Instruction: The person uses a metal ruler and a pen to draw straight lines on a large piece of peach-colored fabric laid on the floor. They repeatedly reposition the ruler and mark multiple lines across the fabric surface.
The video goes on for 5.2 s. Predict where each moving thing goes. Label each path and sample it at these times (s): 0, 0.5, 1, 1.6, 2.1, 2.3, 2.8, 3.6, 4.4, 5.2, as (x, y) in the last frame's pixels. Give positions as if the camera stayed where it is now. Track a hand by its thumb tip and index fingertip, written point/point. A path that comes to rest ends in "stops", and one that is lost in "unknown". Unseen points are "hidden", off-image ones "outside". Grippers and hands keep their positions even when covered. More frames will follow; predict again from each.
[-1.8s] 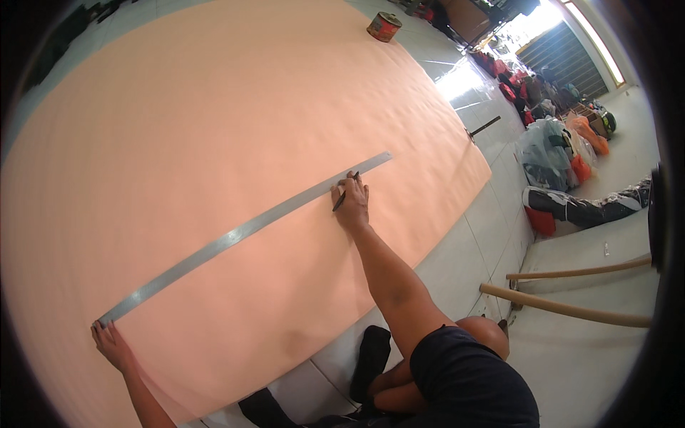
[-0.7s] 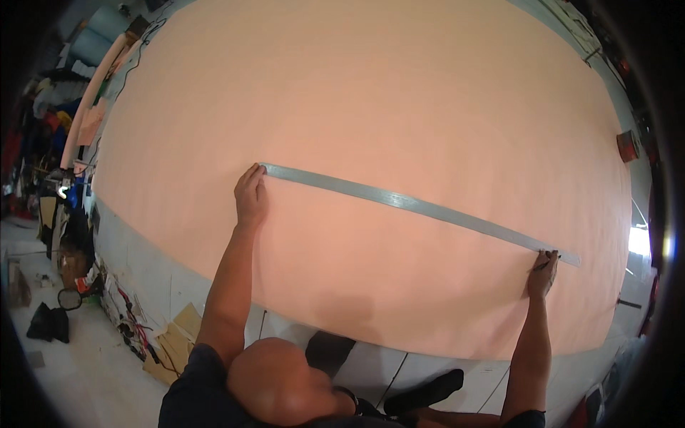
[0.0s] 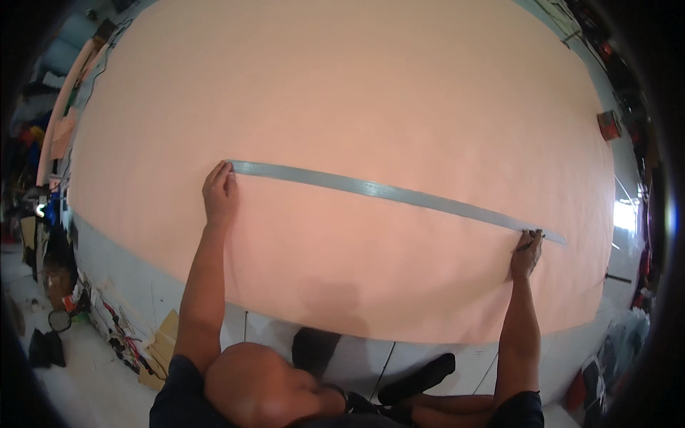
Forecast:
long metal ruler: (385, 192) (417, 200) (438, 204) (437, 202) (423, 201) (395, 195) (389, 193) (421, 201) (432, 203) (370, 187)
left hand: (229, 176)/(228, 165) (231, 168)/(219, 163) (223, 162)/(213, 159) (220, 160)/(211, 158) (222, 166)/(212, 166) (234, 167)/(220, 159) (238, 171)/(224, 161) (225, 169)/(209, 158) (220, 167)/(204, 153) (236, 168)/(214, 157)
right hand: (526, 232)/(536, 229) (522, 234)/(526, 233) (520, 232)/(526, 233) (518, 230)/(524, 231) (519, 231)/(518, 230) (521, 232)/(528, 229) (526, 231)/(534, 228) (520, 232)/(526, 231) (518, 231)/(525, 231) (524, 230)/(530, 229)

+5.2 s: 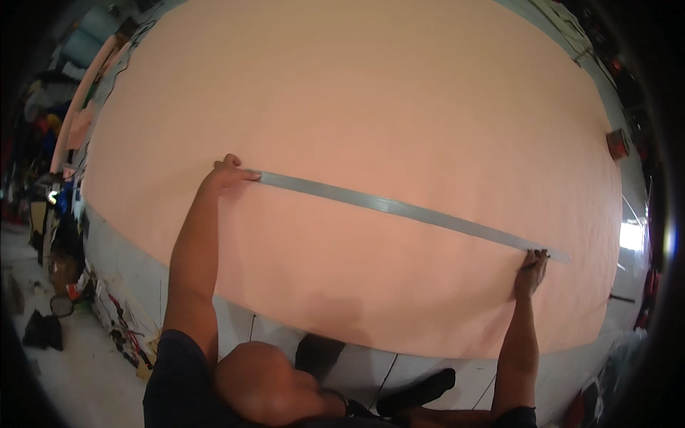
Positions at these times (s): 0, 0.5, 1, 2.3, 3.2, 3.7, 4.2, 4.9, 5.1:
long metal ruler: (391, 207) (385, 205) (385, 206) (370, 201) (376, 201) (366, 197) (381, 203) (412, 213) (410, 212)
black pen: (534, 263) (541, 267) (539, 267) (272, 184) (304, 188) (357, 201) (369, 206) (434, 221) (433, 220)
left hand: (262, 178)/(240, 165) (267, 176)/(246, 168) (267, 177)/(245, 168) (270, 182)/(249, 164) (272, 182)/(252, 163) (272, 179)/(248, 160) (272, 178)/(248, 162) (297, 178)/(288, 162) (374, 225)/(379, 201)
right hand: (534, 255)/(541, 254) (539, 255)/(550, 251) (538, 255)/(548, 251) (259, 187)/(259, 179) (297, 193)/(297, 188) (344, 203)/(346, 198) (359, 209)/(362, 203) (419, 221)/(422, 219) (419, 219)/(422, 218)

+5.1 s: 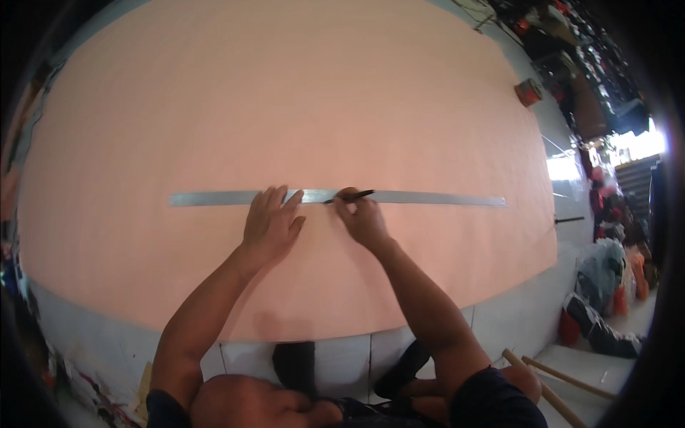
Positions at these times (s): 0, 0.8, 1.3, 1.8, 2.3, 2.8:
long metal ruler: (326, 196) (364, 197) (366, 198) (353, 199) (360, 197) (369, 198)
black pen: (351, 197) (463, 207) (497, 210) (417, 206) (323, 206) (489, 205)
left hand: (295, 219)/(293, 194) (295, 225)/(291, 201) (295, 227)/(290, 202) (300, 227)/(296, 202) (286, 221)/(292, 197) (277, 225)/(284, 198)
right hand: (337, 200)/(340, 198) (454, 203)/(452, 207) (491, 205)/(491, 207) (407, 206)/(411, 203) (317, 207)/(321, 201) (481, 202)/(479, 206)

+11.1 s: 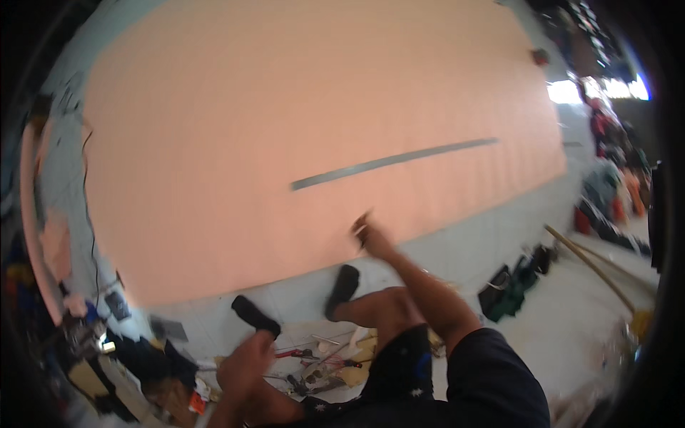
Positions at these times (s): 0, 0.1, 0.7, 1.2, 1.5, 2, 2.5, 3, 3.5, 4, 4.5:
long metal ruler: (394, 159) (394, 159) (368, 160) (306, 180) (281, 174) (255, 188) (246, 191) stops
black pen: (362, 228) (364, 211) (375, 165) (296, 201) (372, 179) (370, 210) (378, 203) (368, 207) (367, 208) (370, 204) (363, 209)
left hand: (267, 342)/(261, 337) (255, 325)/(248, 319) (236, 290)/(228, 271) (215, 234)/(206, 219) (214, 217)/(199, 199) (225, 212)/(210, 195) (228, 225)/(215, 210) (238, 243)/(224, 225) stops
right hand: (354, 241)/(351, 243) (368, 204)/(363, 210) (370, 159)/(378, 159) (287, 202)/(292, 196) (367, 177)/(365, 174) (361, 208)/(367, 196) (368, 207)/(369, 202) (356, 212)/(363, 206) (357, 213)/(364, 212) (361, 209)/(365, 206) (352, 213)/(356, 206)

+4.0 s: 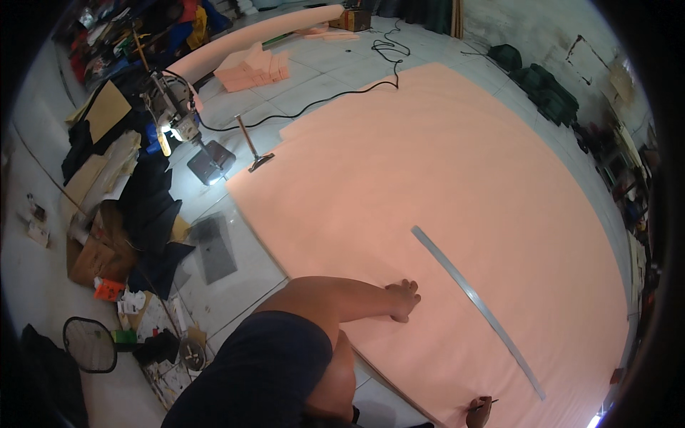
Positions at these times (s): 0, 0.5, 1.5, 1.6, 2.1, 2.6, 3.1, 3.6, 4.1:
long metal ruler: (481, 305) (481, 305) (494, 330) (493, 330) (476, 315) (486, 320) (487, 322) (502, 341) (506, 349)
black pen: (482, 404) (478, 403) (512, 394) (516, 388) (513, 384) (501, 370) (506, 372) (521, 388) (522, 389)
left hand: (403, 321)/(414, 296) (397, 318)/(407, 297) (412, 272)/(422, 243) (412, 273)/(422, 245) (419, 275)/(423, 246) (394, 247)/(395, 225) (379, 230)/(378, 210) (401, 265)/(405, 242) (404, 248)/(397, 225)
right hand: (474, 402)/(475, 403) (470, 399)/(475, 398) (508, 395)/(515, 389) (512, 389)/(518, 384) (511, 377)/(516, 374) (501, 370)/(505, 365) (502, 366)/(511, 365) (520, 380)/(524, 382) (521, 380)/(527, 382)

